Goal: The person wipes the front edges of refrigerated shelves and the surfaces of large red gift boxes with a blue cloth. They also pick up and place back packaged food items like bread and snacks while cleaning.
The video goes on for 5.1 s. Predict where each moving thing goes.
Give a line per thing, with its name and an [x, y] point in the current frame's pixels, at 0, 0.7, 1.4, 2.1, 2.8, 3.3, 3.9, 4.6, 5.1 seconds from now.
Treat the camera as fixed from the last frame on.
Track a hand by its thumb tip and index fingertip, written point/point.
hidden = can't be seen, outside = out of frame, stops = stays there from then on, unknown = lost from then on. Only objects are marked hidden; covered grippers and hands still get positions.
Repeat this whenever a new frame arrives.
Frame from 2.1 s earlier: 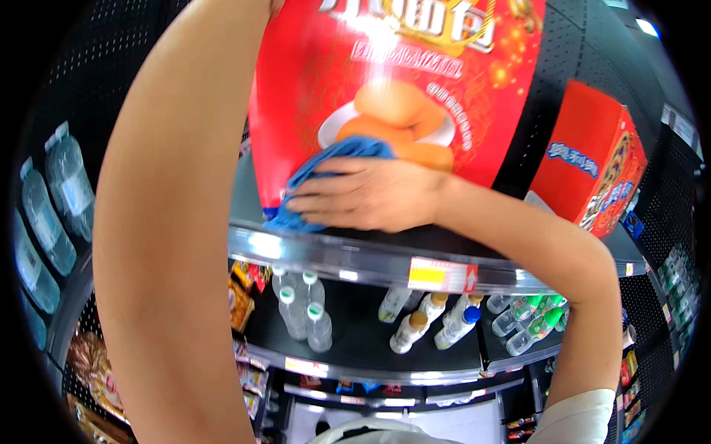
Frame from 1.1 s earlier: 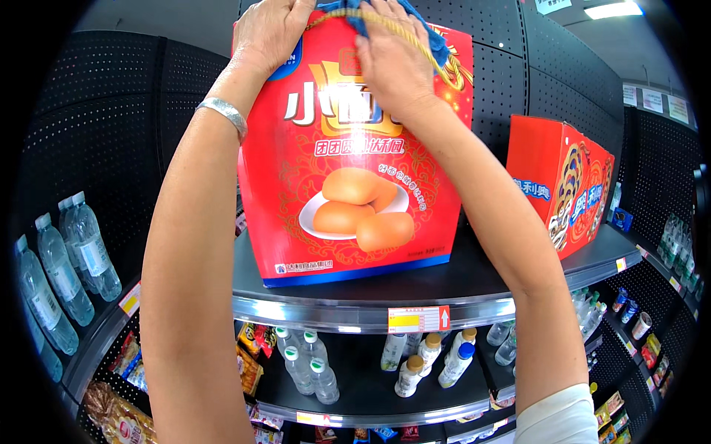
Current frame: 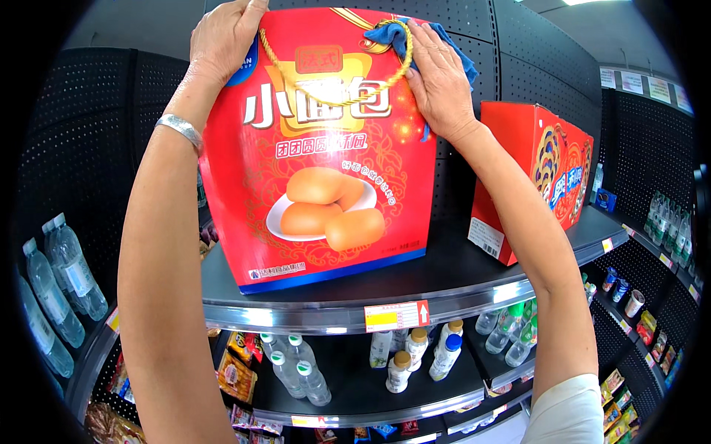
blue cloth: [428, 50] [373, 204] [259, 89] [294, 252] [417, 236] [429, 234] [399, 31] [395, 128] [532, 96]
left hand: [259, 4]/[252, 18] outside/[258, 19] outside/[261, 23] [265, 0]/outside [252, 2]/[255, 20] outside/[250, 21] [265, 3]/[256, 22] [263, 6]/[259, 14] [247, 9]/[249, 20]
right hand: [405, 72]/[408, 34] [381, 244]/[353, 209] [235, 143]/[212, 115] [318, 278]/[284, 276] [424, 265]/[417, 260] [445, 244]/[442, 238] [422, 39]/[417, 19] [430, 154]/[414, 125] [550, 98]/[542, 71]

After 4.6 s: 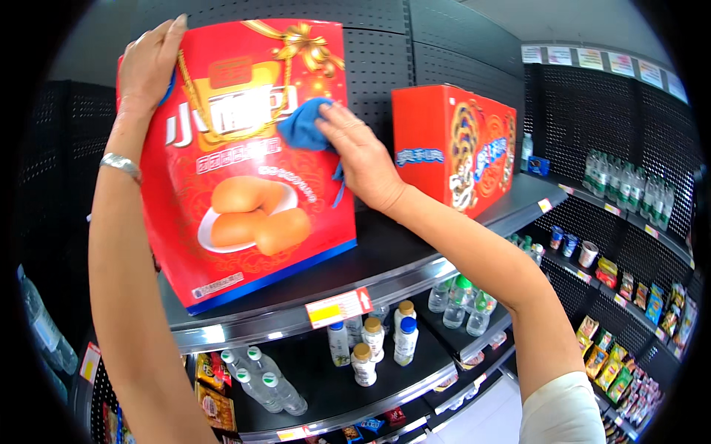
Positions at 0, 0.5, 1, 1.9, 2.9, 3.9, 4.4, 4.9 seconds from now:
blue cloth: [308, 128] [441, 77] [428, 116] [441, 208] [454, 103] [483, 123] [483, 133] [468, 181]
red mini-bread gift box with gold handle: [244, 164] [234, 160] [284, 143] stops
left hand: [181, 25]/[178, 33] [167, 30]/[169, 40] [417, 47]/[410, 67] [419, 80]/[415, 88] [420, 78]/[420, 90] [425, 80]/[420, 89] [416, 80]/[412, 87] [418, 79]/[414, 82]
right hand: [345, 147]/[325, 122] [461, 76]/[451, 52] [435, 109]/[434, 85] [449, 200]/[436, 190] [459, 100]/[464, 81] [486, 110]/[488, 104] [493, 117]/[490, 111] [477, 178]/[470, 170]

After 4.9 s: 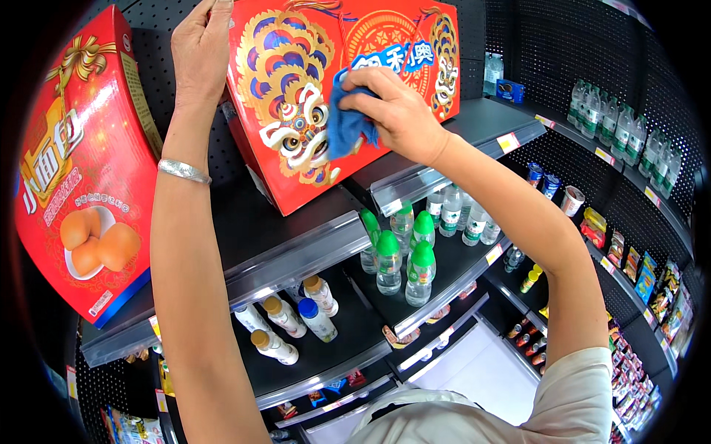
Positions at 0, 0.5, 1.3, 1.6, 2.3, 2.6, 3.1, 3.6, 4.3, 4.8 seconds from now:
blue cloth: [350, 117] [422, 106] [456, 89] [456, 83] [441, 28] [405, 55] [360, 66] [373, 142] [440, 42] [448, 41]
red Oreo gift box with lion design: [347, 87] [349, 90] [381, 78] [396, 72] [368, 80] [361, 83] [363, 80] [364, 82] [360, 82] [365, 79]
left hand: outside/[237, 4] outside/[240, 5] [322, 51]/outside [339, 7]/outside outside/[281, 11] outside/[277, 14] [301, 2]/[284, 8] [360, 5]/[338, 5] [302, 4]/[280, 10] outside/[287, 3]
right hand: [370, 110]/[349, 100] [445, 108]/[435, 98] [471, 75]/[468, 73] [463, 73]/[463, 67] [448, 20]/[450, 13] [417, 68]/[413, 50] [380, 79]/[367, 66] [401, 154]/[383, 155] [451, 46]/[446, 39] [456, 42]/[452, 29]

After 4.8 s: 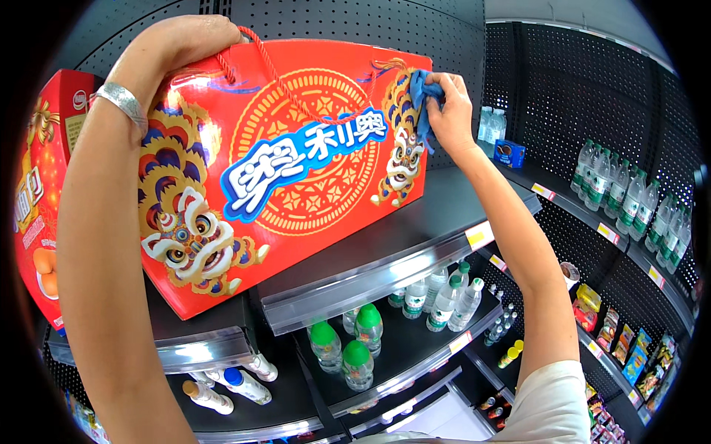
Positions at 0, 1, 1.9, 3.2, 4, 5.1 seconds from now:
blue cloth: [423, 100] [353, 229] [297, 42] [304, 124] [279, 80] [395, 182]
right hand: [435, 100]/[430, 84] [375, 226]/[361, 222] [279, 70]/[257, 53] [292, 161]/[265, 139] [251, 129]/[223, 104] [401, 182]/[391, 166]

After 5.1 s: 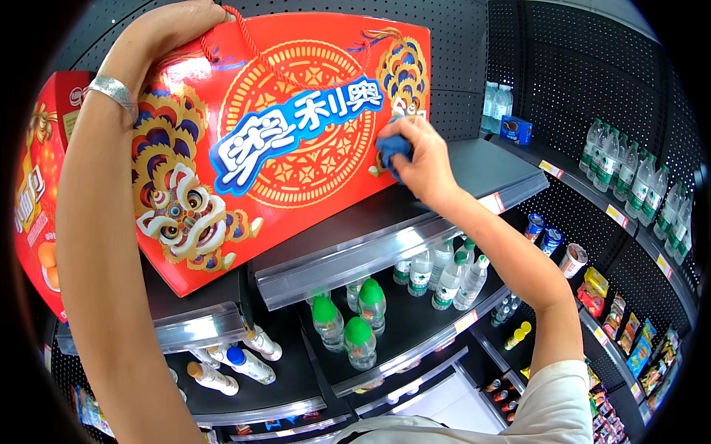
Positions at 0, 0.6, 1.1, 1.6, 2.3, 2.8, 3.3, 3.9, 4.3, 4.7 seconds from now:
blue cloth: [393, 152] [333, 202] [190, 202] [71, 176] [143, 180] [173, 249] [112, 118] [129, 199] [159, 270] [146, 234]
red Oreo gift box with lion design: [276, 139] [269, 142] [199, 150] [255, 133] [241, 139] [240, 142] [241, 139] [247, 139] stops
left hand: [217, 35]/[211, 32] [244, 17]/[239, 4] [211, 193]/[145, 60] unknown
right hand: [399, 153]/[389, 136] [337, 173]/[316, 156] [180, 121]/[160, 88] [222, 27]/[246, 28] [227, 16]/[249, 20] [221, 18]/[244, 20] [212, 23]/[240, 28] [214, 25]/[241, 27] [214, 28]/[236, 22] [207, 24]/[235, 33]

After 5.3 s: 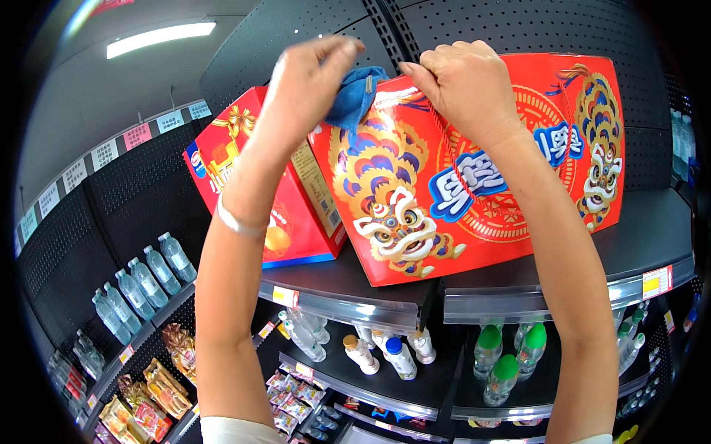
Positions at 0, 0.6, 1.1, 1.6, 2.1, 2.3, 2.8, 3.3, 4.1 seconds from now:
blue cloth: [355, 98] [344, 93] [365, 81] [386, 82] [378, 83] [372, 87] [386, 94] [451, 54] [570, 47]
left hand: [356, 46]/[357, 51] [368, 79]/[362, 79] [363, 82]/[356, 77] [403, 15]/[428, 52] [360, 82]/[359, 97] [361, 80]/[366, 100] [356, 95]/[356, 106] [353, 88]/[351, 94] [353, 82]/[345, 89]
right hand: [408, 66]/[439, 76] [406, 67]/[439, 76] [406, 65]/[437, 76] [410, 62]/[432, 63] [406, 73]/[429, 70] [399, 63]/[424, 71] [343, 87]/[369, 89] [463, 66]/[476, 75] [577, 50]/[581, 59]

